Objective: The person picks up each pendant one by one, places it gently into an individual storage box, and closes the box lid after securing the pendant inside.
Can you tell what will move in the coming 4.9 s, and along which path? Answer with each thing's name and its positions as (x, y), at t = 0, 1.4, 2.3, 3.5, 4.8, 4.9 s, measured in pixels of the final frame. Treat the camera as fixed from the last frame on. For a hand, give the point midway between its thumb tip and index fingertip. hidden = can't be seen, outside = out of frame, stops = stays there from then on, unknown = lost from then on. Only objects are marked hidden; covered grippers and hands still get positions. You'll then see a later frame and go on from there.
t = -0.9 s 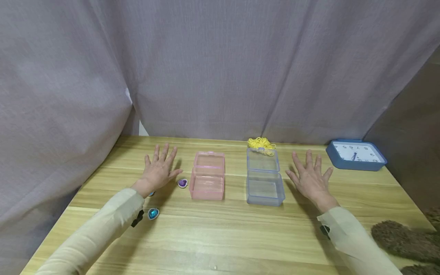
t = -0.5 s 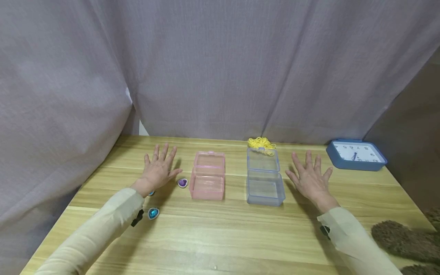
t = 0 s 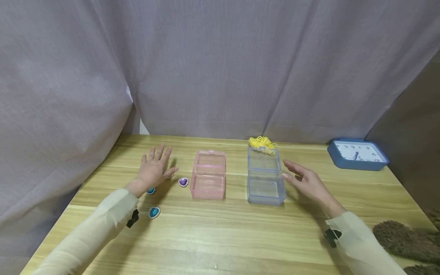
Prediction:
blue heart pendant: (151, 190) (150, 188) (236, 166) (275, 189) (275, 196) (275, 198)
left hand: (182, 157) (161, 188) (242, 166) (281, 187) (279, 193) (279, 194)
right hand: (290, 167) (286, 184) stops

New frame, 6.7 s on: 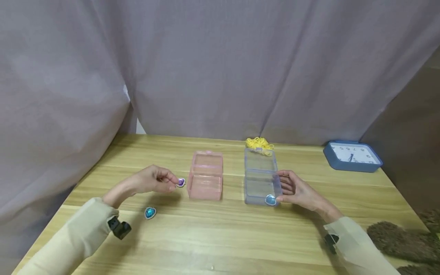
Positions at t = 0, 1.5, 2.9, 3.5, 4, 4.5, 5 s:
blue heart pendant: (150, 212) (151, 213) (240, 168) (270, 178) (271, 181) (272, 186) (272, 187)
left hand: (184, 187) (161, 214) (246, 167) (277, 178) (278, 182) (279, 186) (278, 187)

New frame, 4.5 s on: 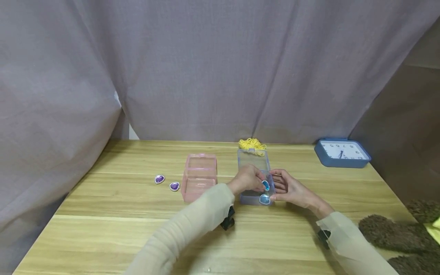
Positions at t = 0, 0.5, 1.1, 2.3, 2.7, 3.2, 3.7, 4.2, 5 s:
left hand: (272, 185) (271, 186) (269, 187) (246, 170) (185, 163) (162, 173) (166, 175) stops
right hand: (276, 184) (276, 184) (277, 184) (282, 184) (269, 170) (222, 180) (219, 179) stops

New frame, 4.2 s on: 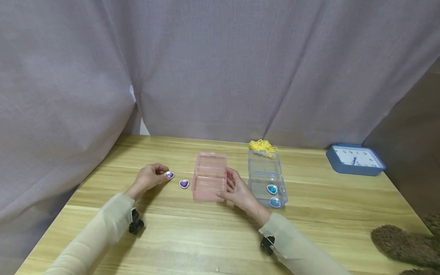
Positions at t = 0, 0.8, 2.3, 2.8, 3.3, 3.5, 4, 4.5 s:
purple heart pendant: (169, 175) (169, 174) (218, 185) (219, 188) (219, 193) stops
left hand: (178, 173) (177, 173) (224, 183) (225, 187) (225, 190) (224, 190) (220, 179) (190, 178)

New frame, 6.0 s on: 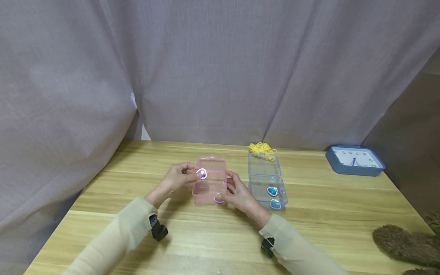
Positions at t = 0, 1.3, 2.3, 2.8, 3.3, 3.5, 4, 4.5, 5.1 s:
purple heart pendant: (201, 173) (221, 181) (219, 186) stops
left hand: (207, 173) (227, 180) (225, 185) (220, 176) (202, 161) (204, 160) (201, 154) (202, 176) (202, 180)
right hand: (229, 183) (229, 182) (229, 182) (229, 183) (229, 184) (229, 184) (230, 184) (235, 176) (231, 179)

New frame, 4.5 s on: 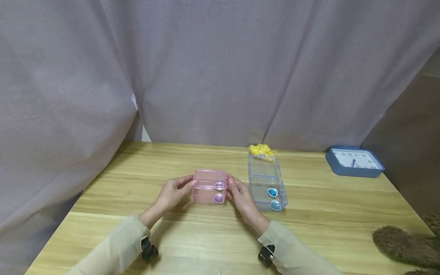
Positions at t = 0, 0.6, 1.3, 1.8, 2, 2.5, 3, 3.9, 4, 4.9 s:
pink translucent storage box: (210, 187) (209, 188) (209, 187) (219, 183) stops
left hand: (202, 178) (202, 181) (202, 184) (201, 176) (211, 162) (251, 156) (254, 157) (261, 175) (260, 180) (260, 186)
right hand: (236, 177) (231, 180) (231, 181) (238, 175) (258, 167) (293, 184) (291, 191) (292, 191) (293, 189) (291, 186)

